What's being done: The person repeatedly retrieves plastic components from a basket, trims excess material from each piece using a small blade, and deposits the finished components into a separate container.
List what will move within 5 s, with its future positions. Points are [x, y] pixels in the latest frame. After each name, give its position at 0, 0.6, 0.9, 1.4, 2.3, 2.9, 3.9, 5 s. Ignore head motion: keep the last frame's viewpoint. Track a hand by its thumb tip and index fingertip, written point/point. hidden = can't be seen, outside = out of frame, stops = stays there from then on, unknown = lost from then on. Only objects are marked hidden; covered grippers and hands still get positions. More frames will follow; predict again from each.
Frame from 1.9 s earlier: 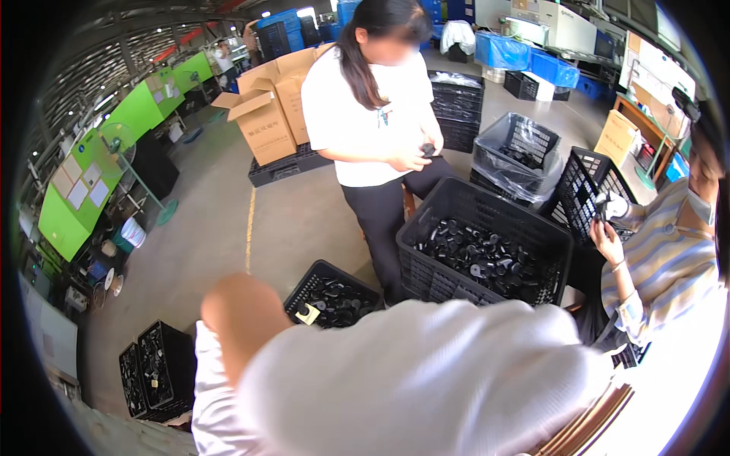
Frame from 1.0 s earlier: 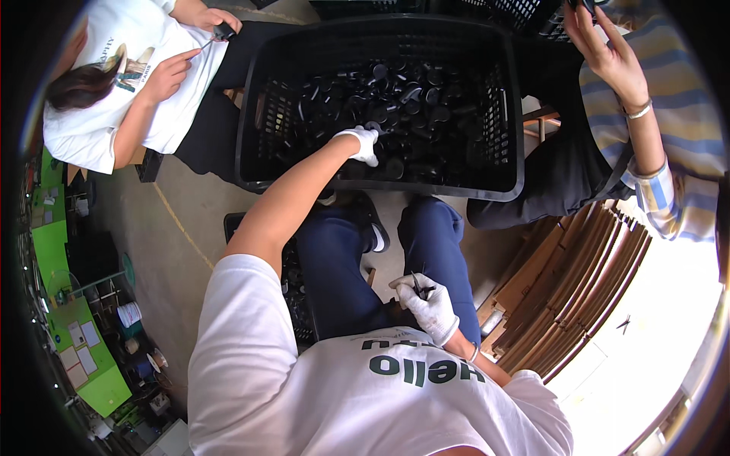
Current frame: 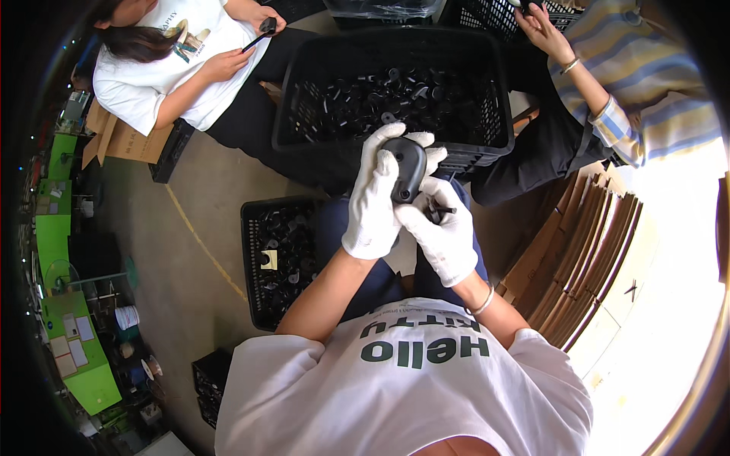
small trimming blade tool: [436, 211] [462, 221] [462, 218] [480, 212] [469, 219] [458, 214] [440, 242] [440, 243]
black plastic caster housing: [404, 168] [402, 191] [402, 194] [410, 213] [430, 214] [406, 220] [391, 224] [390, 222]
left hand: [381, 153]/[401, 124] [382, 198]/[379, 159] [379, 202]/[385, 168] [400, 223]/[402, 191] [423, 226]/[420, 194] [416, 237]/[415, 208] [411, 235]/[402, 211] [409, 226]/[399, 206]
right hand: [402, 211]/[409, 188] [414, 226]/[422, 198] [413, 226]/[424, 191] [437, 213]/[429, 196] [470, 191]/[449, 196] [420, 207]/[409, 205] [411, 244]/[429, 236] [410, 238]/[425, 237]

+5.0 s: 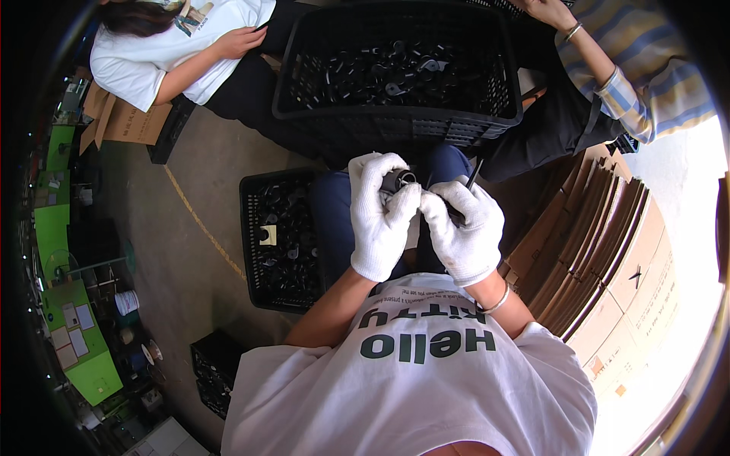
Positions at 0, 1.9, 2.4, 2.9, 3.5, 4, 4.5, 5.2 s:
small trimming blade tool: [449, 205] [477, 191] [448, 191] [441, 181] [429, 193] [457, 145] [459, 143] [471, 153]
black plastic caster housing: [396, 182] [399, 153] [404, 68] hidden hidden hidden hidden hidden
black plastic caster housing: hidden hidden hidden hidden hidden [403, 79] [415, 137] [417, 154]
left hand: [417, 188]/[406, 165] [370, 118]/[402, 134] [387, 55]/[390, 54] outside [395, 108]/[394, 100] [395, 92]/[406, 88] [400, 158]/[404, 143] [398, 167]/[403, 162]
right hand: [417, 199]/[433, 199] [452, 177]/[450, 180] [429, 184]/[424, 193] [430, 173]/[424, 188] [414, 185]/[412, 201] [424, 143]/[433, 132] [432, 140]/[424, 145] [444, 154]/[424, 170]

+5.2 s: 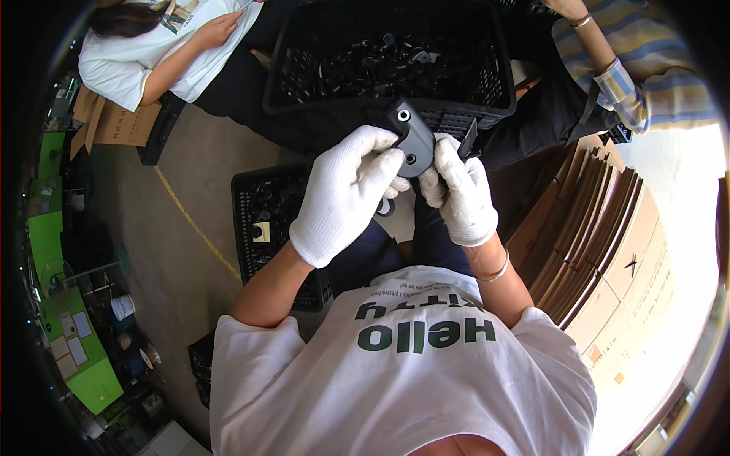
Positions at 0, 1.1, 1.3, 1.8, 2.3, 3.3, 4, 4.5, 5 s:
small trimming blade tool: [468, 140] [461, 150] [449, 162] [457, 144] [454, 175] [439, 182] [472, 178] [466, 152] [462, 151]
black plastic caster housing: [413, 141] [411, 150] [409, 156] [408, 158] [395, 91] hidden hidden hidden hidden
black plastic caster housing: hidden hidden hidden hidden hidden hidden [395, 88] [410, 143] [410, 146]
left hand: [393, 155]/[398, 150] [411, 172]/[394, 129] [414, 176]/[404, 140] [414, 173]/[409, 142] [385, 78]/[392, 78] [396, 96]/[394, 83] [375, 62]/[416, 69] [412, 157]/[411, 120] [415, 162]/[406, 118]
right hand: [440, 141]/[420, 158] [416, 155]/[420, 139] [402, 167]/[413, 145] [422, 148]/[417, 150] [432, 170]/[427, 182] [421, 178]/[416, 191] [442, 164]/[437, 164] [416, 152]/[421, 123] [419, 153]/[415, 132]

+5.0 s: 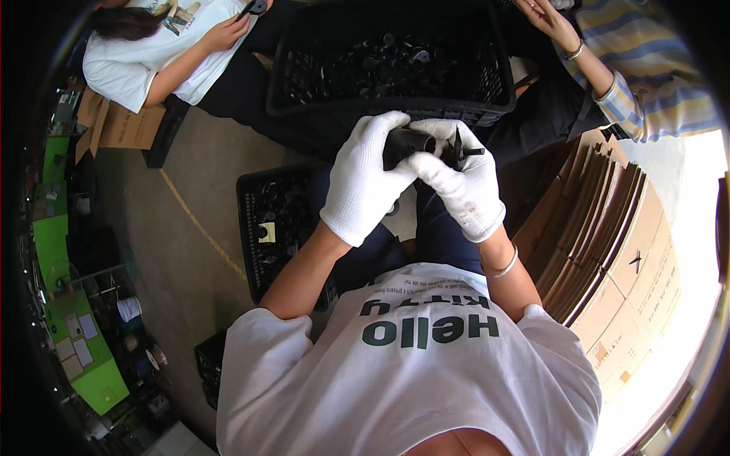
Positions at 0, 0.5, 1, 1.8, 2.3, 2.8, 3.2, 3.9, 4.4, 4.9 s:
small trimming blade tool: [459, 149] [490, 131] [467, 140] [486, 155] [450, 174] [458, 180] [450, 170] [457, 173] [489, 139] [495, 151]
black plastic caster housing: [408, 146] [423, 146] [410, 145] [388, 121] [386, 103] hidden hidden hidden hidden hidden
black plastic caster housing: hidden hidden hidden hidden hidden hidden hidden hidden [424, 136] [425, 162]
left hand: [413, 161]/[403, 118] [400, 175]/[400, 125] [425, 158]/[424, 124] [371, 105]/[406, 98] [408, 96]/[398, 97] outside [408, 94]/[400, 92] [392, 79]/[395, 70] [418, 155]/[414, 115] [416, 199]/[413, 135]
right hand: [416, 153]/[413, 133] [459, 126]/[437, 123] [426, 138]/[421, 126] [460, 142]/[449, 145] [430, 169]/[423, 170] [443, 177]/[437, 182] [431, 164]/[423, 172] [439, 169]/[434, 177] [452, 136]/[444, 117] [453, 151]/[441, 136]

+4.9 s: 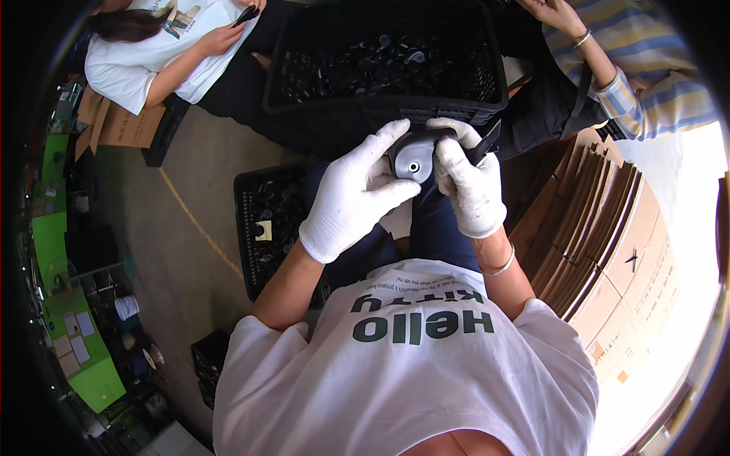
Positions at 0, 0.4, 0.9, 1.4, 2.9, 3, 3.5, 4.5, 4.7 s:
small trimming blade tool: [484, 144] [455, 167] [488, 154] [469, 161] [445, 190] [444, 191] [434, 169] [452, 155] [467, 123]
black plastic caster housing: [415, 155] [418, 161] [393, 161] [398, 154] [394, 41] [390, 21] hidden hidden hidden
black plastic caster housing: hidden hidden hidden hidden hidden hidden hidden [402, 66] [417, 115]
left hand: [406, 191]/[403, 129] [417, 180]/[412, 133] [379, 151]/[424, 148] [394, 158]/[420, 139] [380, 30]/[387, 31] [375, 7]/[383, 7] [421, 84]/[417, 82] [393, 73]/[394, 51] [410, 128]/[412, 98]
right hand: [442, 144]/[431, 129] [413, 170]/[423, 142] [456, 140]/[436, 144] [434, 149]/[426, 144] [426, 188]/[422, 195] [426, 188]/[421, 195] [419, 163]/[412, 171] [426, 149]/[418, 150] [439, 113]/[427, 117]

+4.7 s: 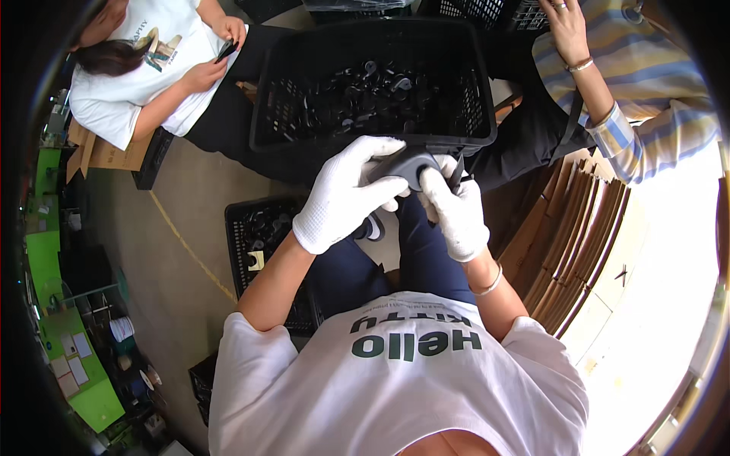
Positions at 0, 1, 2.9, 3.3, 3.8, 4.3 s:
small trimming blade tool: [456, 174] [436, 236] [424, 221] [419, 214] [429, 197] [423, 209]
black plastic caster housing: [406, 168] [391, 209] [374, 201] [372, 183] [383, 184] [376, 195]
left hand: [399, 183]/[400, 149] [362, 197]/[386, 176] [388, 211]/[384, 174] [383, 189]/[381, 162] [395, 196]/[396, 166] [395, 207]/[392, 179]
right hand: [428, 166]/[416, 168] [386, 246]/[406, 190] [384, 223]/[397, 192] [381, 215]/[393, 187] [405, 192]/[413, 189] [394, 206]/[403, 200]

